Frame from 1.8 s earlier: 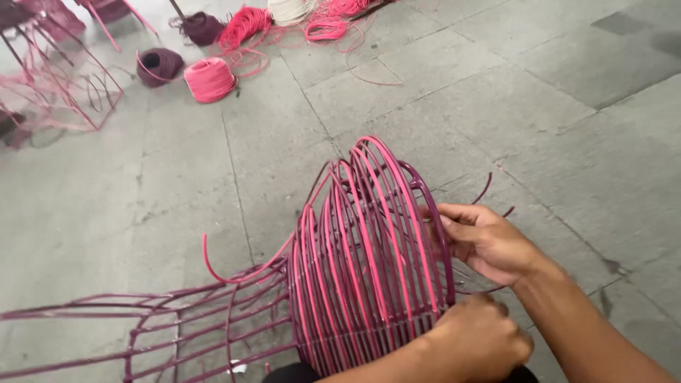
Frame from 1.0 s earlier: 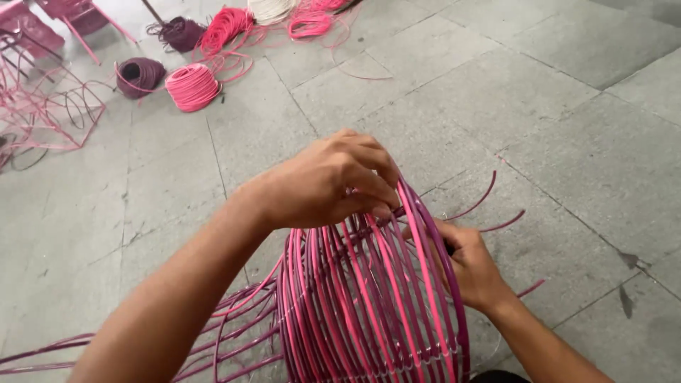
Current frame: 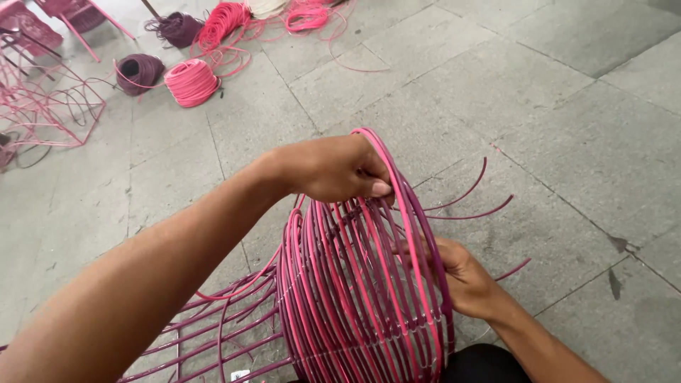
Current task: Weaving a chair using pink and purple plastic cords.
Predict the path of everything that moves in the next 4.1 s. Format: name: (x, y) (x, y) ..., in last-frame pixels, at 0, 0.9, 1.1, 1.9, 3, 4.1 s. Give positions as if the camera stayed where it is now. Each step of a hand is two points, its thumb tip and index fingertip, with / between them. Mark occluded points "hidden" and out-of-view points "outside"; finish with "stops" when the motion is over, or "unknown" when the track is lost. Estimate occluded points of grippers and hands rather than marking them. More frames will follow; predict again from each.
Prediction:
purple chair frame woven with pink and purple cords: (351, 282) (340, 300) (337, 291) (333, 294) (354, 284) (358, 280)
thin clear binding line: (417, 213) (415, 217) (422, 252) (405, 285) (440, 189) (391, 144)
left hand: (385, 192)/(374, 195) (393, 188)/(383, 194) (392, 180)/(377, 189) (389, 172)/(371, 174) (381, 150)/(368, 142) (369, 162)/(369, 154)
right hand: (416, 261)/(397, 250) (403, 227)/(406, 223) (443, 298)/(434, 312) outside (394, 209)/(387, 184) (383, 185)/(386, 177)

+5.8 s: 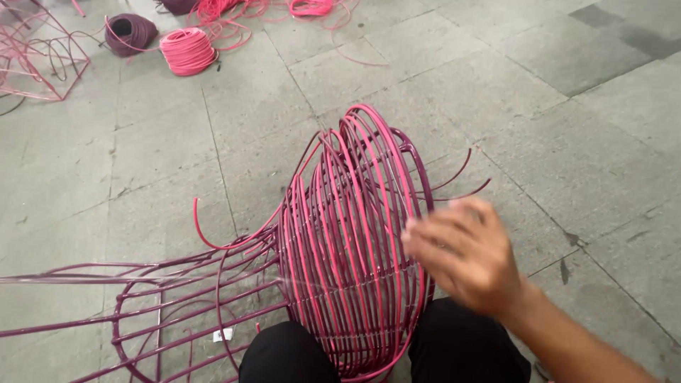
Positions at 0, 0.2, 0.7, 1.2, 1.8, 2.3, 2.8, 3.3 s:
purple chair frame woven with pink and purple cords: (343, 245) (343, 245) (342, 233) (346, 244) (359, 255) (356, 255) (342, 258) (336, 250)
thin clear binding line: (309, 282) (344, 293) (428, 319) (412, 291) (423, 255) (432, 222) (440, 204) (462, 193)
right hand: (407, 253)/(406, 244) (407, 316)/(402, 301) (453, 226)/(438, 213) (400, 213)/(384, 199) (411, 224)/(398, 215) (476, 229)/(458, 223) (500, 241)/(484, 231) (528, 219)/(508, 216)

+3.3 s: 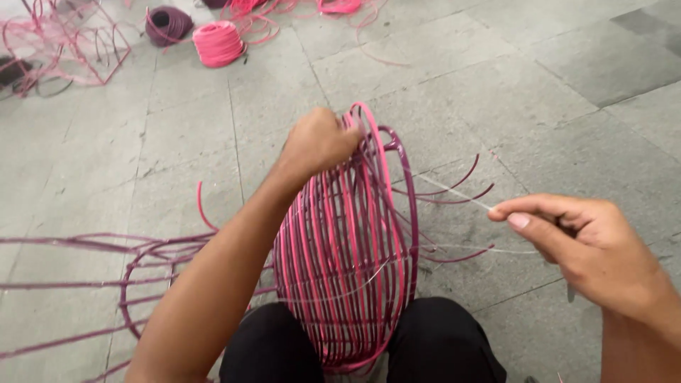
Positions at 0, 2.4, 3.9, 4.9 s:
purple chair frame woven with pink and purple cords: (332, 239) (358, 236) (349, 244) (360, 242)
thin clear binding line: (452, 191) (436, 197) (439, 163) (435, 205)
right hand: (514, 220)/(497, 216) (465, 214)/(440, 223) (556, 120)/(525, 153) (462, 263)/(444, 271)

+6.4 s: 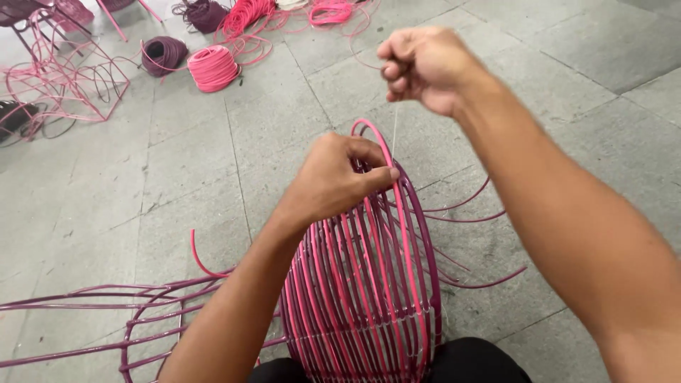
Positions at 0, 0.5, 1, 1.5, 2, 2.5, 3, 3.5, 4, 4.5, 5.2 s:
purple chair frame woven with pink and purple cords: (349, 282) (347, 283) (348, 289) (353, 294) (342, 294) (307, 318) (325, 314) (331, 298) (337, 307) (344, 309) (346, 296)
thin clear binding line: (395, 133) (389, 123) (393, 142) (397, 164) (405, 230) (432, 312) (493, 257) (488, 269) (503, 295) (510, 313) (526, 341)
left hand: (391, 176)/(386, 171) (380, 167)/(380, 167) (376, 169)/(356, 156) (390, 206)/(387, 197) (394, 233)/(386, 225) (449, 294)/(445, 293) (367, 187)/(370, 184) (379, 184)/(378, 176) (380, 192)/(382, 183) (383, 211)/(385, 190) (370, 161)/(372, 154)
right hand: (394, 32)/(386, 52) (419, 51)/(413, 66) (402, 193)/(387, 190) (413, 232)/(401, 219) (423, 257)/(405, 241) (463, 310)/(442, 292) outside outside outside outside (497, 176)/(455, 189)

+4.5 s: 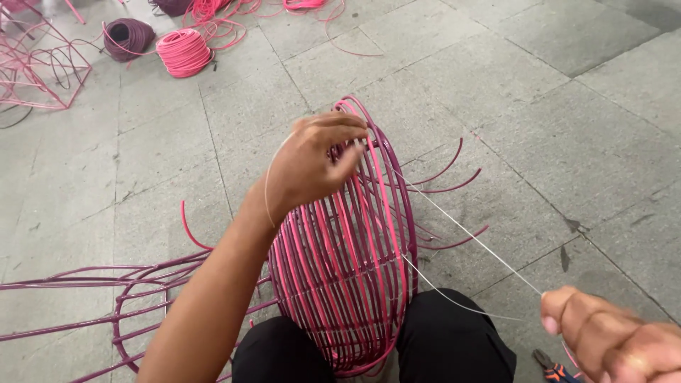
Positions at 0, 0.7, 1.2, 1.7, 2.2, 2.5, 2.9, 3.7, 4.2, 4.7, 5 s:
purple chair frame woven with pink and purple cords: (332, 243) (333, 243) (339, 245) (338, 236) (338, 233) (337, 236) (328, 241) (320, 224) (320, 224) (333, 236) (326, 235)
thin clear binding line: (468, 234) (482, 263) (433, 206) (390, 191) (392, 237) (388, 210) (386, 195) (374, 195) (393, 202) (380, 176) (374, 160)
left hand: (365, 152)/(365, 136) (352, 119)/(353, 115) (360, 140)/(348, 131) (363, 148)/(360, 132) (375, 177)/(374, 171) (379, 182)/(363, 182) (372, 190)/(370, 187) (475, 313)/(450, 306) (473, 341)/(451, 334) (357, 138)/(359, 131) (366, 124)/(367, 119)
right hand: (626, 366)/(636, 380) (459, 129)/(425, 145) (389, 161)/(374, 161) (385, 175)/(381, 170) (395, 196)/(383, 187) (390, 196)/(376, 189) (390, 203)/(378, 189) unknown

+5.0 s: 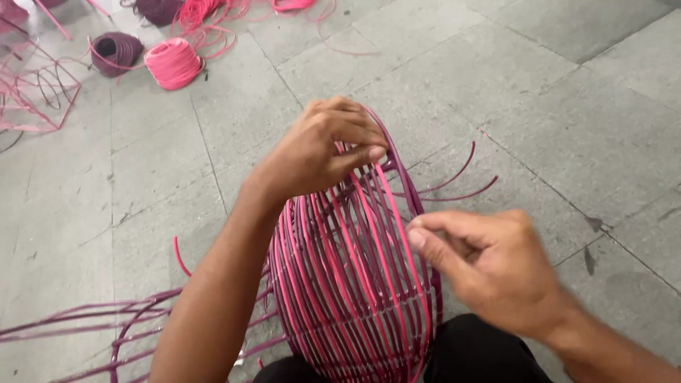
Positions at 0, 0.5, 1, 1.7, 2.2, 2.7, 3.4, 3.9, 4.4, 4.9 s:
thin clear binding line: (399, 202) (378, 125) (369, 130) hidden hidden (415, 182) (425, 230) (397, 235) (416, 252) (416, 251)
left hand: (384, 156)/(384, 147) (375, 155)/(370, 141) (379, 169)/(379, 155) (385, 171)/(380, 161) (375, 172)/(363, 167) (415, 127)/(379, 179) (353, 147)/(358, 147) (365, 162)/(363, 157) (363, 173)/(369, 169) (358, 174)/(365, 167)
right hand: (421, 232)/(410, 225) (373, 102)/(382, 91) (368, 115)/(372, 103) (373, 126)/(370, 122) (369, 129)/(370, 121) (434, 174)/(429, 170) (508, 243)/(501, 281) (464, 295)/(440, 300) (456, 353)/(439, 340) (444, 328)/(440, 324)

